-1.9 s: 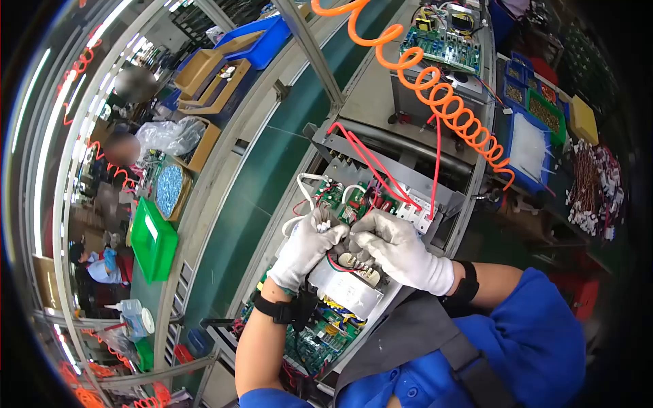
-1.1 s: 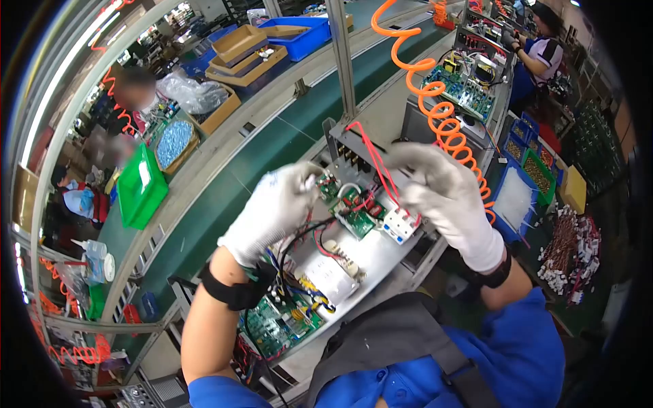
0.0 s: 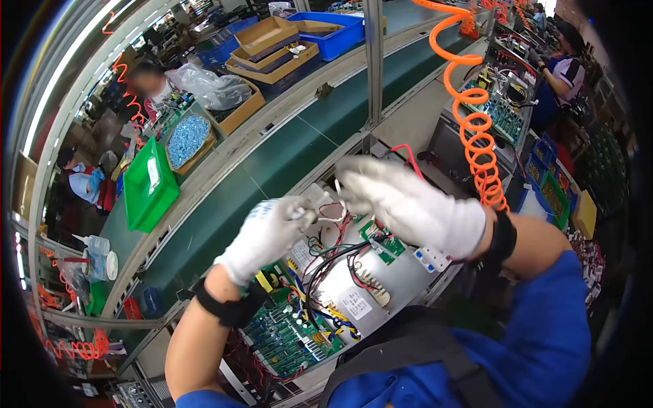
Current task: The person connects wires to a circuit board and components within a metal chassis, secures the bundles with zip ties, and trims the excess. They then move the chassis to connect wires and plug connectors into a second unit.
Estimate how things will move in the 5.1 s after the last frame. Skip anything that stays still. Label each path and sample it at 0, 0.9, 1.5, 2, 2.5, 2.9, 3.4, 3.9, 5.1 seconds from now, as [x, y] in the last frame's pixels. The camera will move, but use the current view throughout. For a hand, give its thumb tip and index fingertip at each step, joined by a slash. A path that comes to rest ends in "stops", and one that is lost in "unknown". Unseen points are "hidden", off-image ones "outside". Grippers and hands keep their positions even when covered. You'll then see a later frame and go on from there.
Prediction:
bunch of white zip ties: [298, 213] [280, 228] [308, 257] [306, 284] [323, 229] [321, 224] [302, 194] [306, 218] [310, 225]
white zip tie: [332, 194] [305, 220] hidden hidden hidden hidden hidden [332, 222] [331, 223]
white sleeved cable: [340, 211] [331, 237] [330, 245] [329, 253] [336, 230] [335, 245] [333, 243] [333, 242] [333, 250]
left hand: [313, 216]/[309, 216] [299, 232]/[296, 242] [312, 260]/[310, 261] [300, 286]/[309, 279] [318, 238]/[315, 237] [325, 232]/[315, 234] [320, 212]/[319, 218] [330, 228]/[327, 232] [326, 236]/[321, 239]
right hand: [350, 182]/[336, 167] [332, 220]/[324, 237] [334, 227]/[329, 239] [314, 231]/[316, 241] [325, 245]/[330, 242] [342, 236]/[343, 232] [346, 228]/[345, 223] [345, 226]/[337, 222] [327, 214]/[331, 210]

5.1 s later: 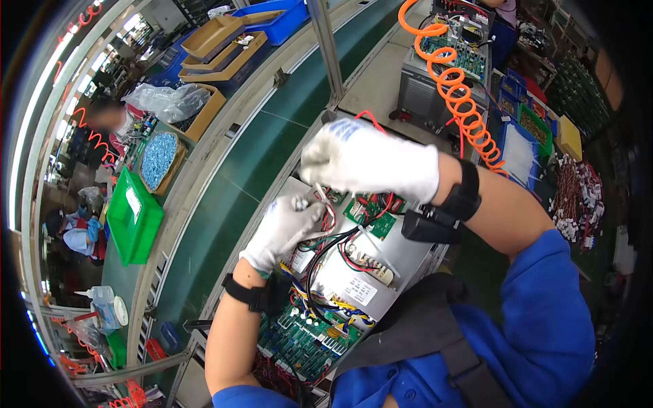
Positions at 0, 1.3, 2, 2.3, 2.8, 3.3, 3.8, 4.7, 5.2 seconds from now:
bunch of white zip ties: [300, 204] [305, 208] [313, 209] [298, 208] [256, 205] [246, 305] [253, 285] [303, 288] [274, 266]
white zip tie: hidden hidden hidden hidden [255, 207] [260, 294] [272, 240] [281, 200] [274, 223]
white sleeved cable: [331, 218] hidden hidden hidden [310, 248] [310, 248] [310, 248] [307, 241] [303, 246]
left hand: [320, 210]/[315, 216] [321, 209]/[311, 224] [327, 209]/[317, 219] [327, 211]/[319, 217] [279, 213]/[288, 202] [280, 303]/[289, 286] [282, 282]/[286, 284] [304, 291]/[305, 291] [274, 267]/[274, 264]
right hand: [313, 179]/[317, 177] [330, 191]/[323, 189] [316, 196]/[321, 204] [321, 210]/[329, 211] [269, 212]/[244, 200] [289, 294]/[274, 267] [318, 235]/[306, 224] [320, 245]/[330, 224] [319, 254]/[324, 245]

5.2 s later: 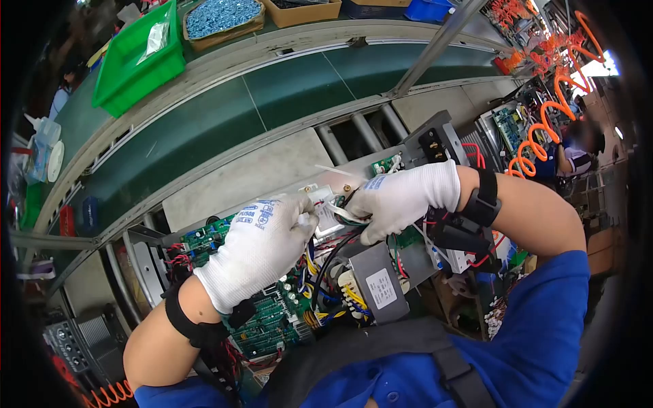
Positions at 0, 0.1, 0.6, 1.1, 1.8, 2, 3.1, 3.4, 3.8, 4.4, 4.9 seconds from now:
bunch of white zip ties: [304, 219] [311, 225] hidden hidden [334, 257] [335, 252] [337, 246] [328, 248] [340, 234] [325, 229] [331, 236]
white zip tie: [336, 171] [361, 161] [350, 172] [341, 182] [343, 175] [342, 177] [335, 182] [344, 172] [362, 160] [359, 231] [357, 220]
left hand: [307, 222]/[303, 216] [318, 222]/[315, 215] [322, 264]/[318, 265] [343, 251]/[341, 248] [329, 256]/[315, 257] [335, 256]/[315, 258] [344, 251]/[319, 264] [333, 262]/[329, 267] [340, 234]/[337, 224] [357, 238]/[357, 242] [353, 237]/[349, 250]
right hand: [371, 237]/[375, 229] [371, 240]/[369, 236] [376, 237]/[371, 231] [370, 235]/[370, 226] [358, 232]/[366, 231] [364, 219]/[362, 221] [355, 228]/[365, 227] [366, 232]/[366, 226] [369, 220]/[366, 213] [368, 228]/[363, 228] [368, 208]/[358, 212]

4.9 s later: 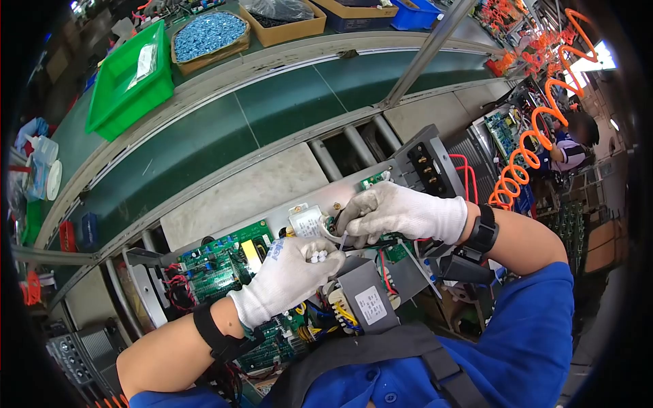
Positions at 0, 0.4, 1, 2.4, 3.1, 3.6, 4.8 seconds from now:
bunch of white zip ties: [318, 256] [314, 252] [320, 261] [319, 259] hidden hidden [386, 381]
white sleeved cable: [330, 232] [337, 232] [351, 233] [346, 237] hidden hidden [400, 318]
left hand: [340, 258]/[337, 269] [343, 249]/[338, 251] [335, 260]/[333, 232] [329, 252]/[327, 244] [342, 252]/[327, 250] [362, 234]/[359, 253] [358, 395]/[374, 384]
right hand: [353, 229]/[345, 232] [354, 245]/[345, 242] [378, 236]/[362, 227] [381, 229]/[367, 225] [363, 238]/[366, 230] [372, 244]/[370, 239] [432, 394]/[434, 390]

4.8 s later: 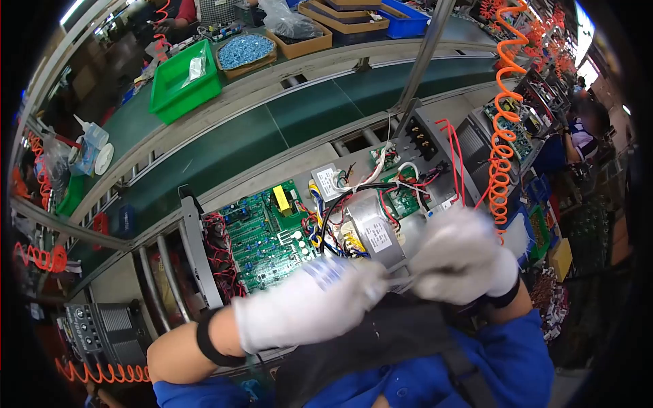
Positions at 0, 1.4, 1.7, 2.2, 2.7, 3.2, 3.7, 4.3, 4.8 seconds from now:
bunch of white zip ties: [383, 283] [277, 307] [323, 288] [313, 264] [315, 261] [297, 244] [313, 215] [308, 215] [308, 231]
white zip tie: [401, 278] hidden hidden hidden hidden hidden hidden [321, 207] [301, 253]
yellow and blue wire bundle: [320, 212] [320, 232] [321, 236] [318, 225] [320, 224] [317, 220] [320, 214] stops
left hand: [355, 295]/[372, 288] [297, 277]/[306, 282] [330, 276]/[333, 273] [319, 257]/[323, 256] [319, 257]/[323, 257] [298, 241]/[299, 234] [313, 221]/[310, 224] [320, 225]/[318, 232] [321, 227]/[316, 234]
right hand: [423, 279]/[425, 275] [341, 204]/[332, 211] [339, 219]/[327, 215] [340, 210]/[304, 205] [334, 215]/[315, 209] [332, 214]/[322, 205] [334, 214]/[316, 204] [340, 210]/[335, 195] [333, 226]/[336, 219]

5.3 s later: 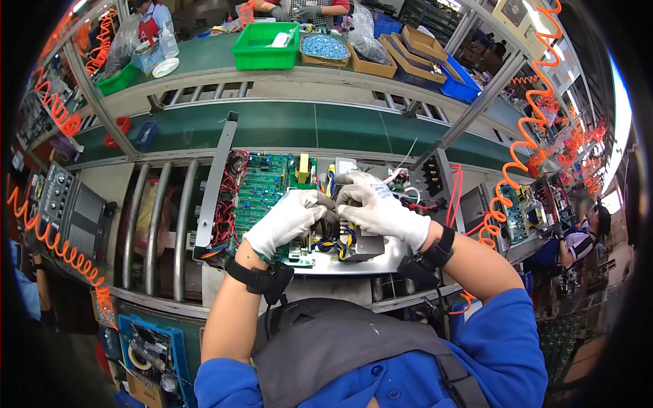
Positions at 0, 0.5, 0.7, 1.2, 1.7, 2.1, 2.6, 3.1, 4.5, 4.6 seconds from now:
bunch of white zip ties: [309, 203] [308, 204] [312, 204] hidden hidden hidden [275, 320] [244, 276] [251, 269] [252, 269]
yellow and blue wire bundle: [330, 187] [328, 183] [328, 182] [333, 182] [323, 228] stops
multicolored wire bundle: [213, 252] [213, 252] [213, 252] [213, 252] [213, 252] [213, 252] [213, 252] [213, 252] [232, 242] [228, 239]
left hand: [328, 213]/[333, 213] [328, 211]/[323, 213] [331, 215]/[328, 215] [325, 210]/[321, 202] [325, 293]/[344, 282] [313, 308]/[316, 313] [284, 305]/[284, 300] [245, 257]/[239, 244] [258, 249]/[253, 241] [254, 252]/[246, 245]
right hand: [344, 210]/[346, 207] [343, 211]/[345, 208] [338, 217]/[337, 211] [347, 207]/[339, 208] [337, 305]/[326, 289] [338, 297]/[339, 288] [273, 229]/[264, 227] [259, 216]/[240, 218] [257, 233]/[235, 237] [249, 238]/[229, 232]

